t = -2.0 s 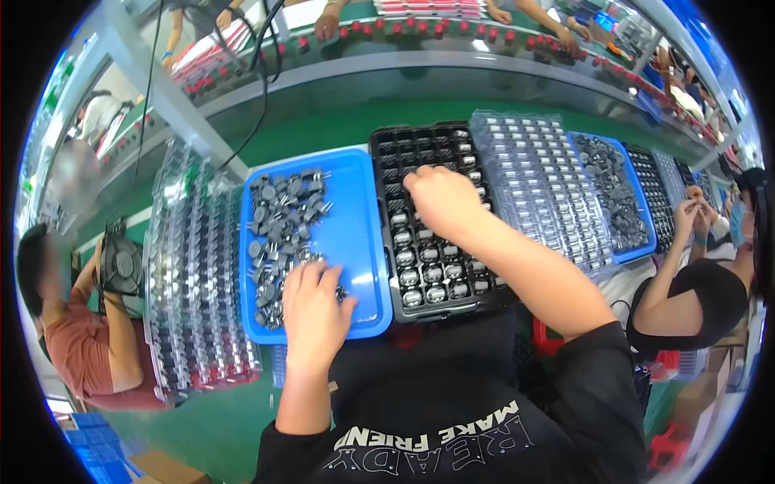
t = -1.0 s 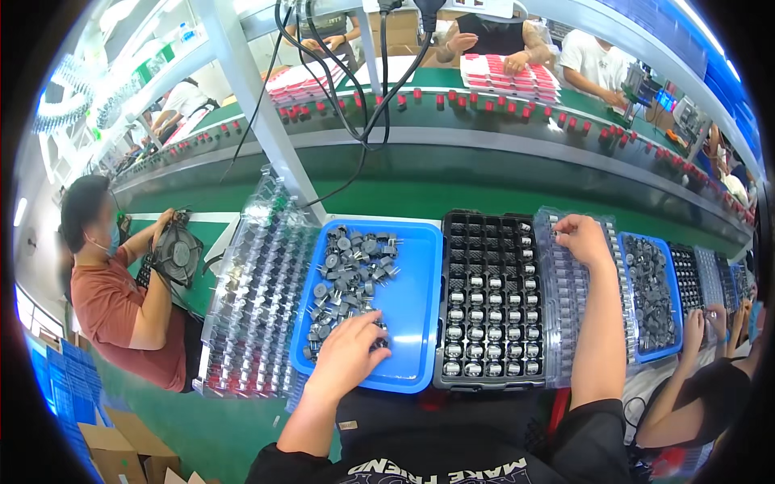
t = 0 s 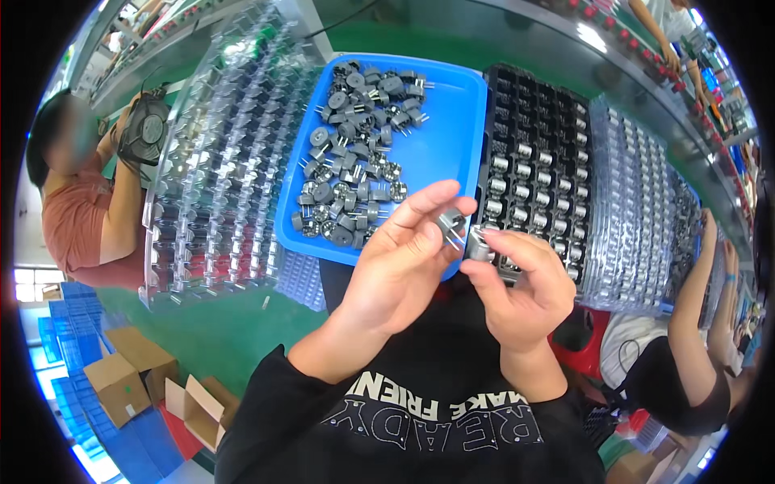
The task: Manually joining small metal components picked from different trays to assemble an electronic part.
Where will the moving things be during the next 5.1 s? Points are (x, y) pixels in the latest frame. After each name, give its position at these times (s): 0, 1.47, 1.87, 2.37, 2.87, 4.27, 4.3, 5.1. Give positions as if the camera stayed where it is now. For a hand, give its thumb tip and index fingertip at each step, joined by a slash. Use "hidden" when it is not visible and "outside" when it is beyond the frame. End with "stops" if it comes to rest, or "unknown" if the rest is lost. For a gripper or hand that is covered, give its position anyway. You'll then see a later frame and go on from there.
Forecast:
small silver metal cylinder: (481, 243) hidden (569, 167) stops
gray round pronged base: hidden hidden hidden (388, 193) (421, 182) (466, 212) (468, 210) (469, 227)
right hand: (466, 260)/(492, 232) (584, 169)/(585, 164) (623, 143)/(632, 140) (630, 157)/(630, 153) (646, 163)/(643, 148) (462, 248)/(491, 213) (463, 247)/(491, 213) (479, 241)/(491, 227)

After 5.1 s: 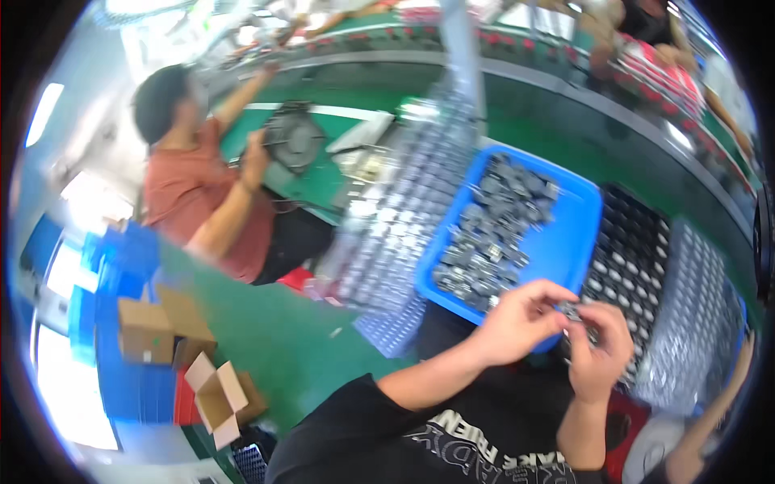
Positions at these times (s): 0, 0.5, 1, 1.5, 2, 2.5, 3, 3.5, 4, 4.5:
small silver metal cylinder: (575, 315) (571, 327) (565, 324) (574, 332) hidden hidden hidden (629, 248) stops
gray round pronged base: hidden hidden hidden hidden hidden hidden (522, 277) (510, 261) (511, 274) (553, 305)
left hand: (561, 321)/(569, 297) (560, 328)/(573, 304) (554, 325)/(569, 303) (558, 331)/(570, 313) (553, 313)/(559, 278) (518, 279)/(522, 267) (534, 286)/(537, 269) (501, 263)/(515, 241) (503, 276)/(515, 252) (543, 293)/(558, 291)
right hand: (569, 322)/(580, 313) (561, 337)/(579, 317) (557, 335)/(575, 321) (554, 341)/(576, 327) (608, 325)/(614, 325) (644, 249)/(646, 248) (660, 264)/(663, 244) (691, 247)/(699, 251) (690, 254)/(690, 246) (617, 322)/(624, 304)

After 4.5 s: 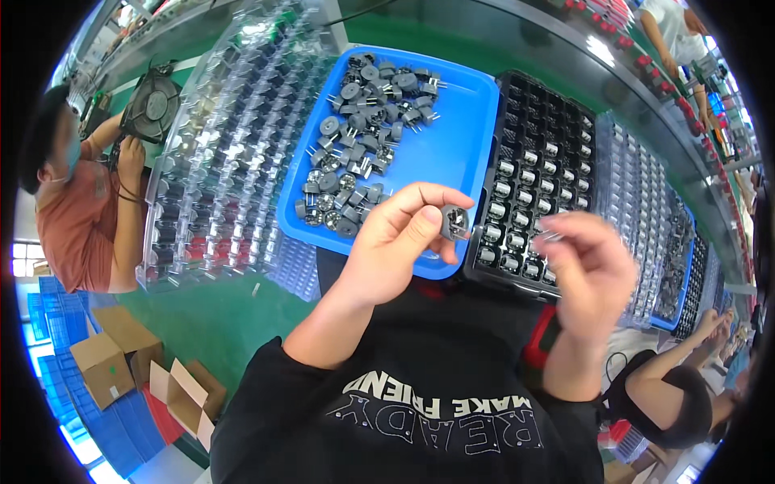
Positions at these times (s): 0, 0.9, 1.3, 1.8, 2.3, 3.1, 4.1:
gray round pronged base: (454, 221) (455, 237) (448, 262) hidden hidden hidden hidden
small silver metal cylinder: (549, 238) (469, 243) (458, 262) hidden hidden hidden hidden
left hand: (436, 208)/(461, 203) (449, 230)/(465, 221) (443, 272)/(448, 249) (392, 163)/(390, 130) (403, 152)/(392, 136) (395, 169)/(406, 156) (395, 198)/(400, 174)
right hand: (548, 238)/(555, 216) (449, 263)/(474, 231) (463, 270)/(476, 262) (521, 153)/(523, 151) (534, 216)/(541, 193) (579, 259)/(581, 253) (606, 137)/(621, 142)

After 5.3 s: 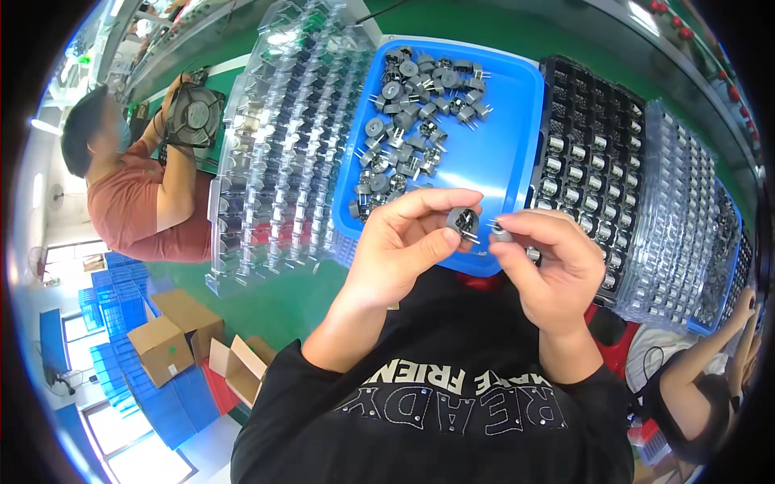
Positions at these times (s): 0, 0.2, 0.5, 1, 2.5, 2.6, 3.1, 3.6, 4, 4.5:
gray round pronged base: (463, 223) (467, 226) (472, 228) (490, 231) (498, 250) (497, 251) (498, 253) hidden hidden hidden
small silver metal cylinder: (501, 234) (483, 230) (486, 233) (502, 240) (512, 257) (510, 257) (507, 258) (624, 156) hidden hidden
left hand: (457, 233)/(469, 192) (462, 238)/(476, 196) (470, 241)/(483, 202) (488, 249)/(500, 214) (494, 268)/(511, 226) (495, 269)/(510, 226) (494, 274)/(508, 234) (494, 176)/(495, 125) (459, 128)/(461, 107) (460, 144)/(450, 131)
right hand: (500, 245)/(505, 220) (481, 245)/(490, 220) (481, 248)/(493, 222) (502, 251)/(510, 232) (506, 269)/(522, 247) (506, 271)/(522, 248) (504, 274)/(518, 260) (629, 161)/(632, 162) (647, 148)/(654, 143) (684, 170)/(690, 172)

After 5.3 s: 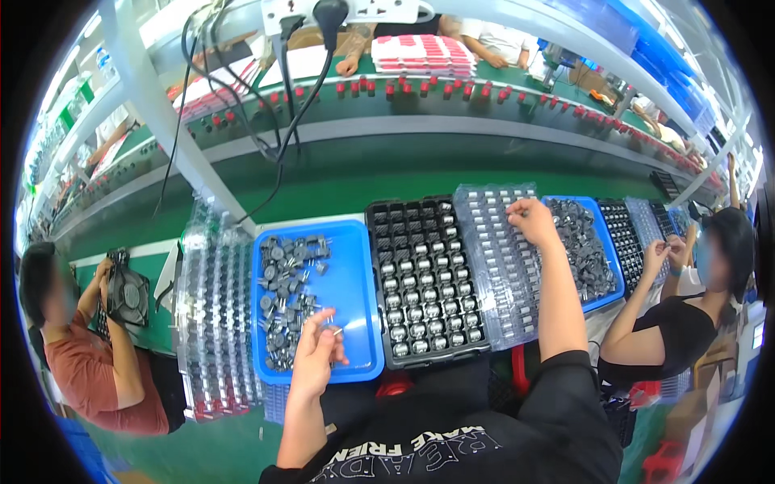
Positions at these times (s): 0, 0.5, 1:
gray round pronged base: (328, 327) (354, 321) (361, 334)
small silver metal cylinder: hidden (447, 291) (373, 333)
left hand: (329, 326)/(338, 318) (341, 323)/(353, 306) (352, 340)/(362, 319)
right hand: (513, 217)/(514, 211) (447, 294)/(441, 279) (372, 346)/(372, 327)

